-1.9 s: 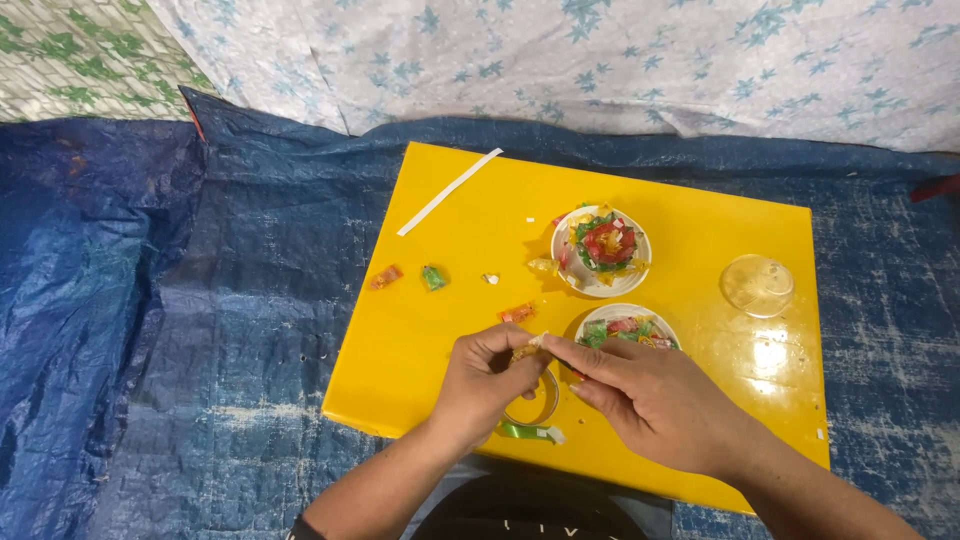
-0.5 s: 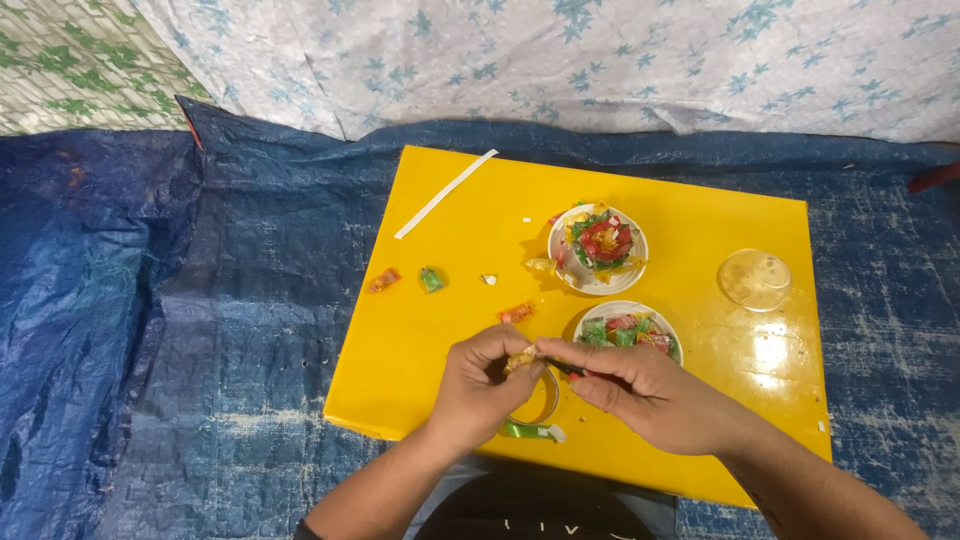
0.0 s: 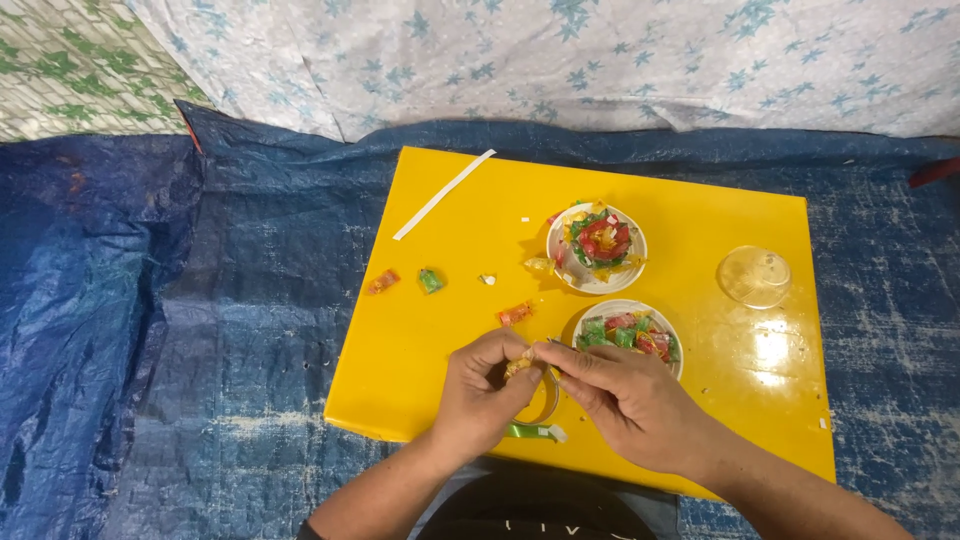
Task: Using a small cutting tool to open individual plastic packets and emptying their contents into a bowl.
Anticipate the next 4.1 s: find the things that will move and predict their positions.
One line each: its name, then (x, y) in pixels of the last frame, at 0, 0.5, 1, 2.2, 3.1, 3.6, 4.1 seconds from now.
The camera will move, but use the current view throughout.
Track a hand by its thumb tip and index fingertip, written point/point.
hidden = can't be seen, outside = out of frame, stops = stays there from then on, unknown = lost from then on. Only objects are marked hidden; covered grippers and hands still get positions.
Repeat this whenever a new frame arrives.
red-handled snips: (558, 370) (636, 391) (563, 365) (570, 376) (577, 381) (570, 380) (569, 379)
left hand: (538, 362)/(546, 366) (534, 375)/(537, 372) (534, 363)/(552, 345) (539, 373)/(553, 354) (530, 364)/(549, 363) (531, 362)/(543, 375) (533, 369)/(552, 364)
right hand: (568, 384)/(537, 344) (606, 353)/(568, 343) (574, 391)/(547, 331) (577, 384)/(535, 353) (584, 392)/(542, 349) (571, 397)/(535, 341) (571, 390)/(537, 349)

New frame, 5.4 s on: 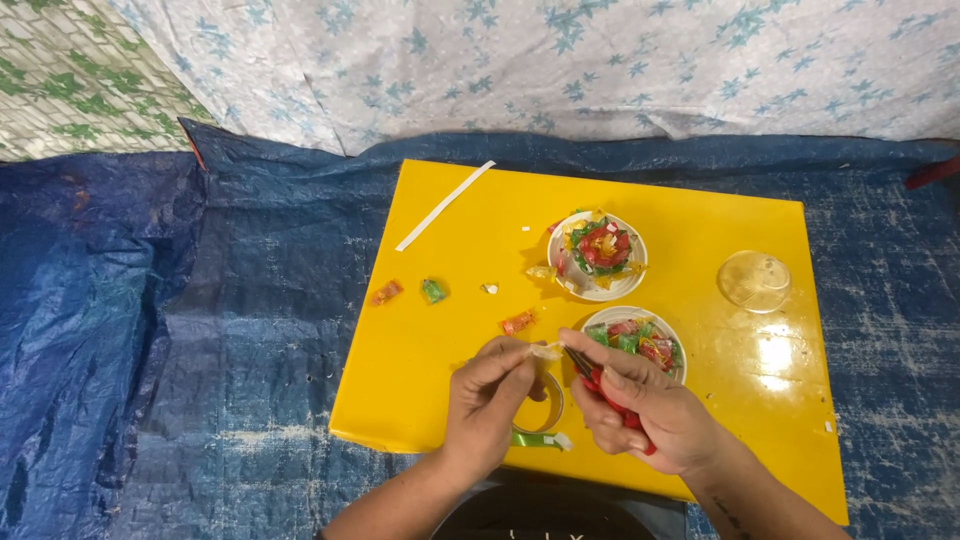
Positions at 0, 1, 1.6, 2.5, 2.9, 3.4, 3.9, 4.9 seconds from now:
red-handled snips: (606, 390) (560, 369) (558, 368) (557, 368) (570, 374) (563, 377) (563, 379) (631, 387)
right hand: (605, 382)/(562, 335) (562, 390)/(552, 332) (558, 388)/(536, 340) (569, 381)/(533, 347) (572, 386)/(534, 347) (564, 394)/(528, 346) (560, 391)/(528, 351) (617, 363)/(587, 317)

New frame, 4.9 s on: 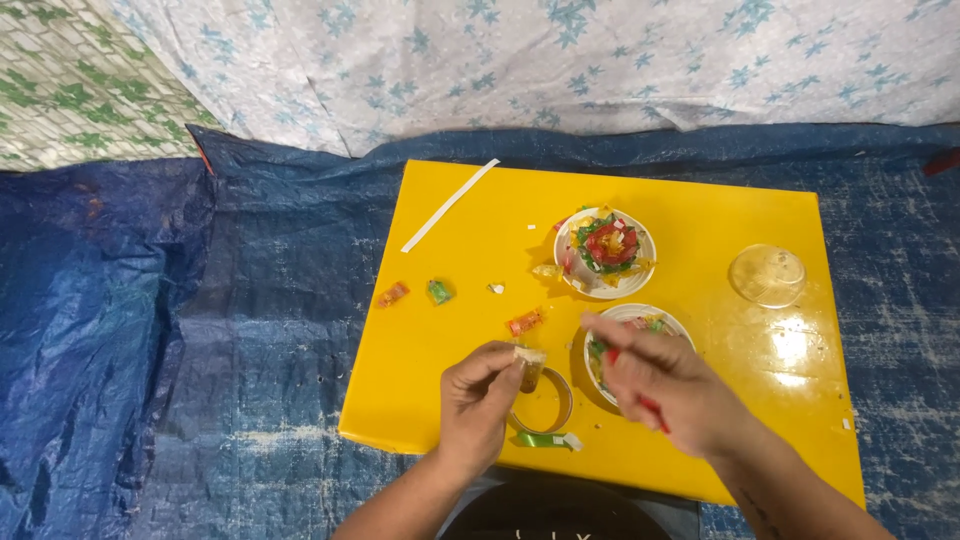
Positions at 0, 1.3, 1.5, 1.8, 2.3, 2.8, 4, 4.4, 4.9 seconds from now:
red-handled snips: (636, 390) (763, 404) (773, 413) (791, 422) (789, 417) (787, 418) (783, 417) stops
small yellow plastic packet: (530, 366) hidden hidden hidden hidden (517, 492) (632, 339) stops
small green plastic packet: (438, 291) (438, 291) (438, 291) (438, 291) (438, 291) (438, 291) (439, 297) (483, 328) (541, 380)
left hand: (520, 368)/(530, 355) (525, 478)/(535, 483) (541, 480)/(547, 496) (558, 487)/(557, 490) (560, 488)/(571, 470) (515, 503)/(509, 479) (438, 301)/(446, 287) (486, 345)/(484, 317) (538, 392)/(545, 371)
right hand: (621, 366)/(590, 319) (724, 382)/(722, 377) (735, 390)/(731, 385) (757, 397)/(764, 397) (757, 393)/(756, 404) (751, 398)/(753, 401) (759, 388)/(759, 404) (756, 390)/(758, 400) (762, 384)/(770, 406)

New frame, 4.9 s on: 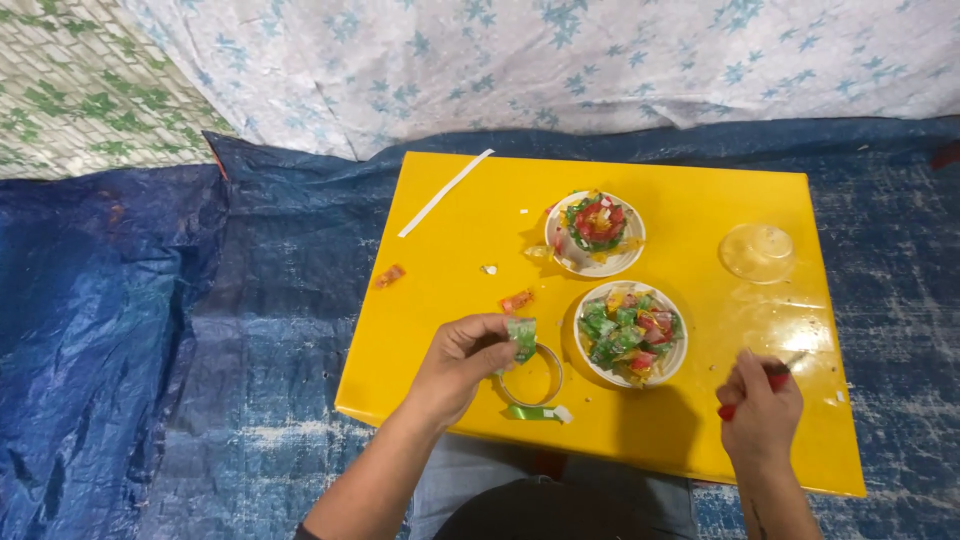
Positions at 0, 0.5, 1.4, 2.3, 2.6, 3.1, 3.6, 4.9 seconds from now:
red-handled snips: (762, 384) (622, 341) (614, 331) (555, 379) (550, 380) (561, 361) hidden (563, 370)
small green plastic packet: (521, 337) (546, 338) (534, 341) (525, 352) (522, 357) (523, 362) (521, 364) (522, 346)
left hand: (516, 347)/(524, 328) (544, 354)/(555, 313) (530, 356)/(533, 332) (521, 368)/(521, 343) (523, 372)/(525, 348) (528, 374)/(530, 350) (529, 375)/(530, 359) (514, 364)/(522, 339)
right hand: (744, 348)/(752, 369) (570, 337)/(569, 320) (600, 341)/(584, 304) (556, 405)/(553, 342) (550, 404)/(540, 348) (553, 394)/(530, 346) (553, 393)/(530, 346) (556, 381)/(548, 333)

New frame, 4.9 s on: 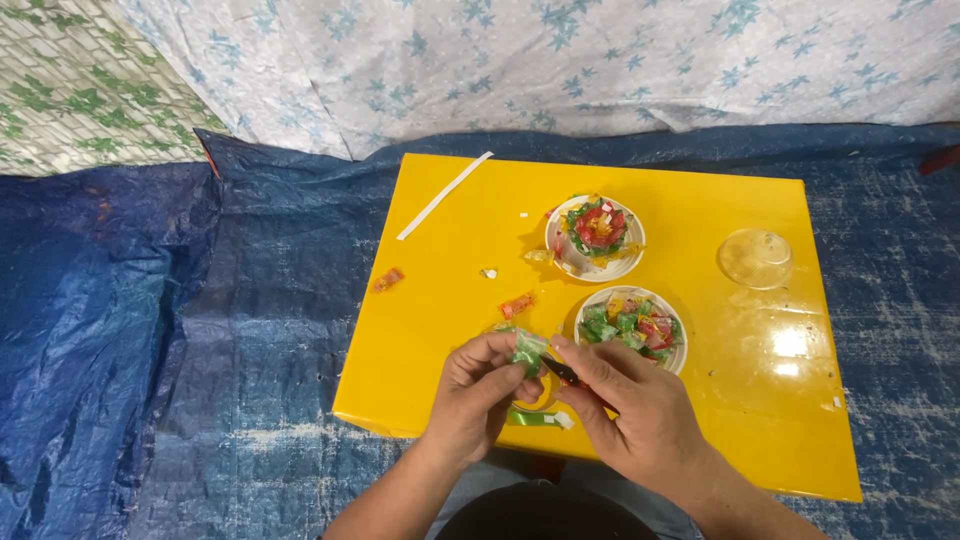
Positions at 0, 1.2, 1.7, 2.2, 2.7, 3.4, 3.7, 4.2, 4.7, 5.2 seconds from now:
red-handled snips: (573, 378) (605, 354) (610, 361) (609, 361) (610, 353) (570, 382) (563, 380) (566, 359) (578, 376) (591, 384)
right hand: (566, 388)/(559, 340) (558, 374)/(565, 302) (564, 373)/(571, 304) (565, 364)/(570, 311) (562, 363)/(568, 308) (570, 406)/(556, 350) (572, 403)/(547, 352) (571, 400)/(538, 353) (582, 391)/(546, 358) (584, 402)/(557, 340)

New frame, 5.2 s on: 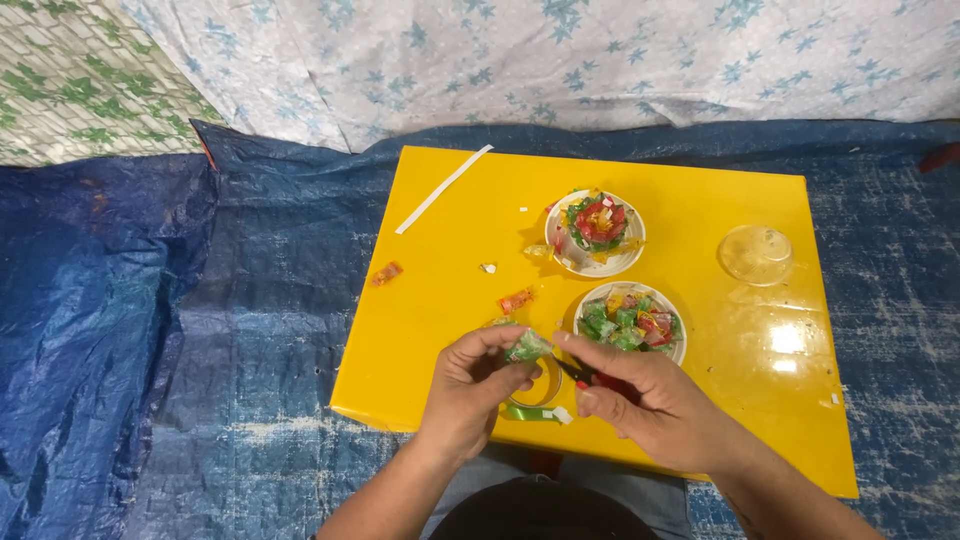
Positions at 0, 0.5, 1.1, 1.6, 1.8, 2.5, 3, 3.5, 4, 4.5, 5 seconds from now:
red-handled snips: (591, 380) (569, 384) (562, 379) (573, 382) (587, 396) (573, 385) (577, 377) (563, 380) (564, 380) (554, 361) (585, 428)
small green plastic packet: (528, 347) (524, 349) (521, 358) (529, 365) (544, 378) (527, 348) (534, 363) (534, 352) (531, 354) (527, 361) (535, 379)
left hand: (532, 370)/(526, 333) (528, 367)/(524, 335) (531, 375)/(525, 350) (537, 384)/(532, 362) (549, 396)/(542, 375) (523, 363)/(523, 342) (519, 358)/(523, 356) (514, 356)/(526, 349) (519, 356)/(528, 362) (517, 360)/(527, 368) (518, 367)/(524, 378)
right hand: (584, 397)/(557, 335) (560, 405)/(546, 339) (555, 395)/(534, 344) (571, 391)/(540, 350) (577, 383)/(544, 344) (560, 404)/(551, 333) (556, 399)/(560, 334) (549, 404)/(542, 339) (548, 403)/(541, 340) (551, 399)/(532, 349) (566, 397)/(531, 359)

